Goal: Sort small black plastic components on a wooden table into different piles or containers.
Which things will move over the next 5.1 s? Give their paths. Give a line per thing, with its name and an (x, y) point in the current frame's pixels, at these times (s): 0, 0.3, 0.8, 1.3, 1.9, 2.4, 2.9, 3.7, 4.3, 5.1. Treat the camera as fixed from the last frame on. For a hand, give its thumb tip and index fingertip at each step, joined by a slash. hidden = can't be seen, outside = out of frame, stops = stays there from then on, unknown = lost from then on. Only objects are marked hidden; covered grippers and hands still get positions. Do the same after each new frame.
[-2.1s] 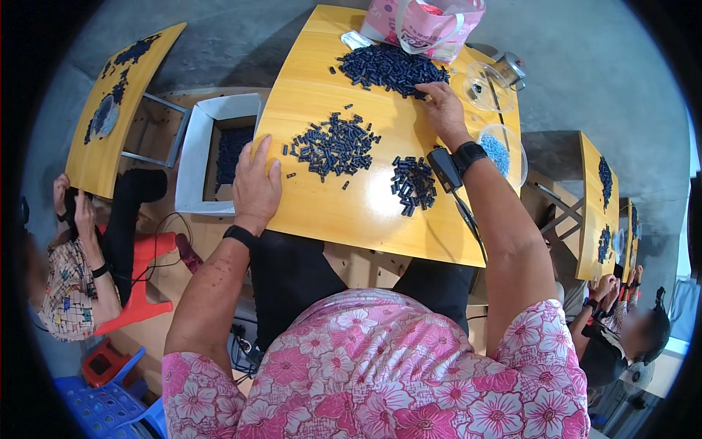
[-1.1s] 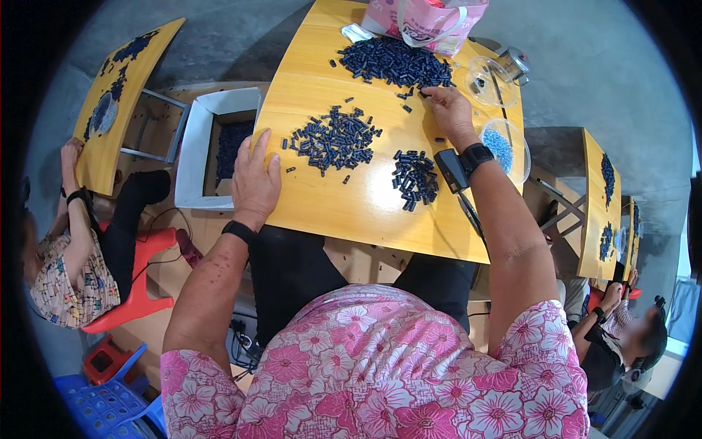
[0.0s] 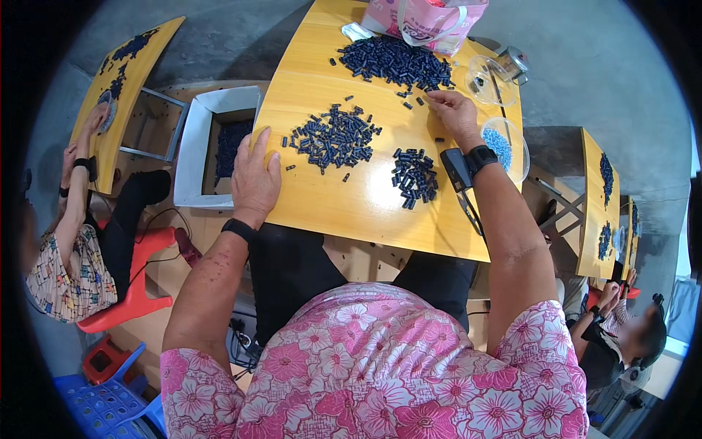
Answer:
small black plastic component: (401, 94) (401, 94) (402, 96) (405, 122) (383, 141) (375, 148) (393, 153) hidden hidden hidden
right hand: (430, 102)/(428, 95) (422, 107)/(418, 98) (403, 109)/(400, 100) (413, 127)/(404, 120) (410, 137)/(404, 127) (383, 156)/(376, 145) (401, 152)/(394, 148) (432, 108)/(430, 92) (430, 102)/(431, 95) (432, 97)/(428, 85)

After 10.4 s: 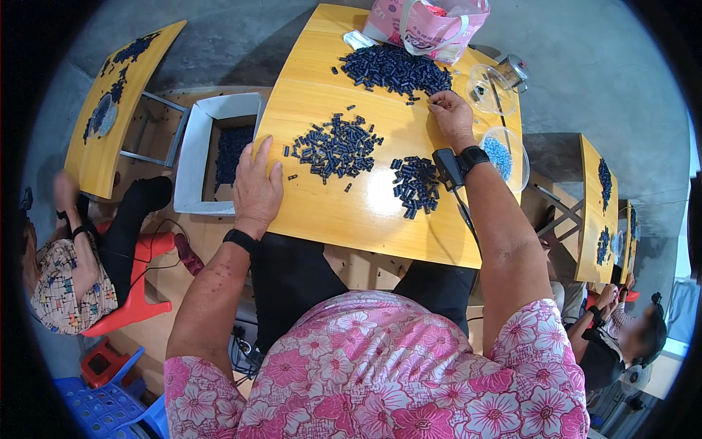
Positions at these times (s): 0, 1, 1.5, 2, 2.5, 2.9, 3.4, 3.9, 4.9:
small black plastic component: (409, 103) (409, 103) (409, 103) (409, 103) (409, 103) (407, 106) (402, 108) (379, 126) (379, 126)
small black plastic component: (430, 102) (428, 103) (426, 118) (427, 151) hidden hidden hidden hidden hidden
right hand: (429, 107)/(427, 97) (423, 105)/(429, 99) (429, 121)/(429, 120) (431, 151)/(431, 151) (425, 106)/(421, 94) (410, 109)/(407, 100) (405, 114)/(400, 106) (390, 119)/(383, 111) (415, 141)/(410, 136)

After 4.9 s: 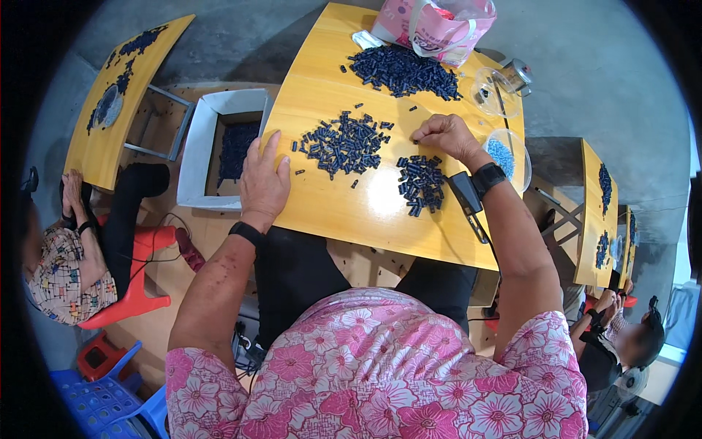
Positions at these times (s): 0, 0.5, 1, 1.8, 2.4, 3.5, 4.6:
small black plastic component: hidden (412, 92) (420, 100) (429, 123) (420, 129) hidden hidden
right hand: (420, 141)/(416, 135) (417, 100)/(413, 89) (424, 100)/(422, 95) (432, 125)/(432, 121) (424, 133)/(423, 130) (418, 113)/(414, 93) (406, 99)/(403, 91)

